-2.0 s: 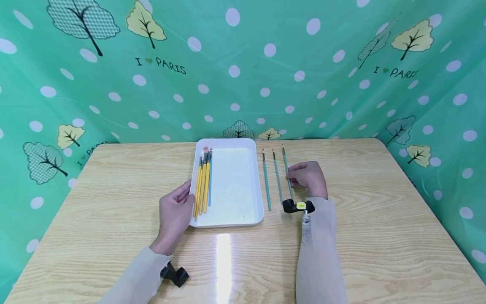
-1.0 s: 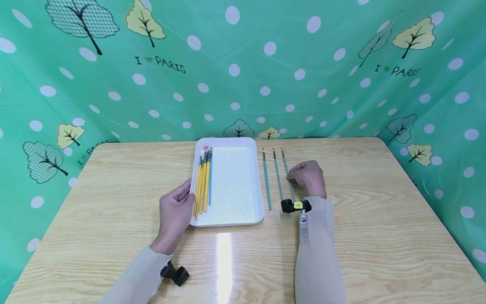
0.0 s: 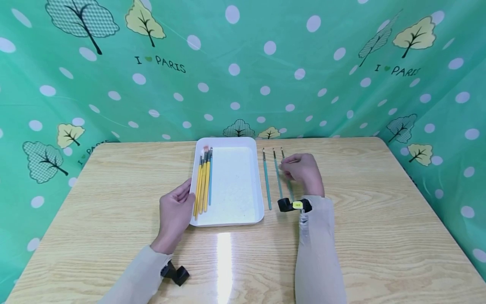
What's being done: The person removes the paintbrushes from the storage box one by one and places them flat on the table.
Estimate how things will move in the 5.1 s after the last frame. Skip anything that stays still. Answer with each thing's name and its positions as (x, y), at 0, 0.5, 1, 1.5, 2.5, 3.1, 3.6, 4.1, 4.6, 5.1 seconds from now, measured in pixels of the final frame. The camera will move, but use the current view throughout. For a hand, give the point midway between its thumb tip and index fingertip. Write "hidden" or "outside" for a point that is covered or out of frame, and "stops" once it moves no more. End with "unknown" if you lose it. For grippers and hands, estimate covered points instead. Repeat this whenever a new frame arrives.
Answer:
teal paintbrush with dark tip: (210, 177) (210, 177) (210, 177) (210, 177) (210, 177) (210, 177) (216, 179) stops
right hand: (279, 166) (266, 161) (250, 161) (237, 165) (213, 178) (207, 186) (212, 188) stops

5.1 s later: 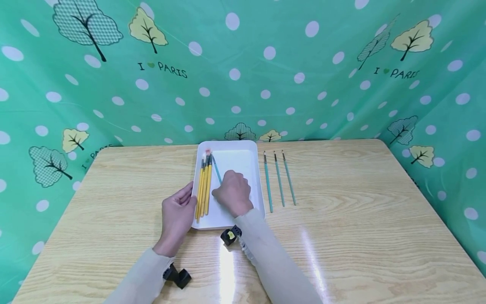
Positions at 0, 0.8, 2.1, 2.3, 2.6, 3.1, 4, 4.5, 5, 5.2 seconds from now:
teal paintbrush with dark tip: (220, 182) (228, 180) (239, 178) (241, 177) (245, 176) (256, 174) (277, 172) (287, 173) (293, 173) (295, 173)
right hand: (215, 192) (223, 183) (234, 178) (237, 177) (241, 174) (252, 171) (274, 167) (285, 168) (293, 169) (294, 171)

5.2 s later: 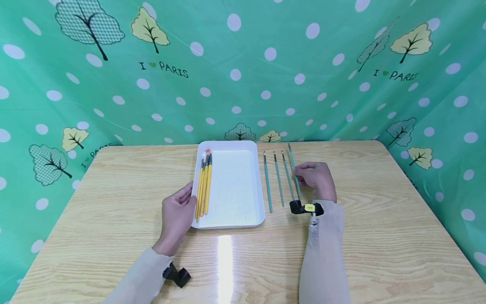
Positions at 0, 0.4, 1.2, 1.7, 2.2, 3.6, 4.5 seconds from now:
right hand: (294, 171) (296, 174) (296, 177) (297, 177) (297, 177) (283, 167) (259, 166)

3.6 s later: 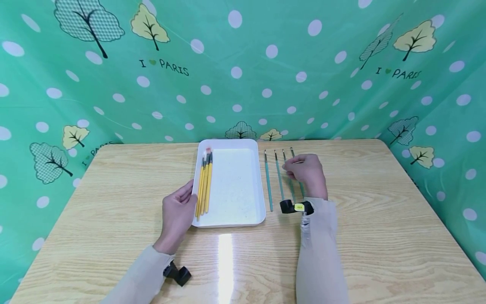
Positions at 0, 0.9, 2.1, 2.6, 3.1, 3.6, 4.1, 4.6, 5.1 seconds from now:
right hand: (284, 166) (260, 165) (226, 175) (216, 179) (207, 186) (203, 188) (202, 192) (200, 198) (204, 195)

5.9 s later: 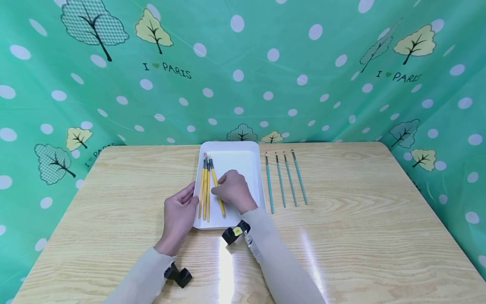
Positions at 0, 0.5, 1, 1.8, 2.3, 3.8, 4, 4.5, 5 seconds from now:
thick yellow paintbrush: (217, 185) (221, 181) (224, 179) (232, 173) (241, 170) (273, 167) (278, 168) (292, 170) (301, 170)
right hand: (212, 190) (216, 186) (219, 183) (229, 176) (238, 172) (271, 168) (276, 168) (290, 169) (300, 170)

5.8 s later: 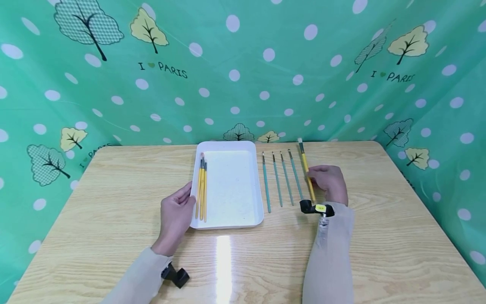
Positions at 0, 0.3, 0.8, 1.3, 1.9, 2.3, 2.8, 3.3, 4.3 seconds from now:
right hand: (307, 173) (306, 176) (307, 180) (307, 180) (307, 173) (297, 168) (277, 164) (260, 164) (225, 176)

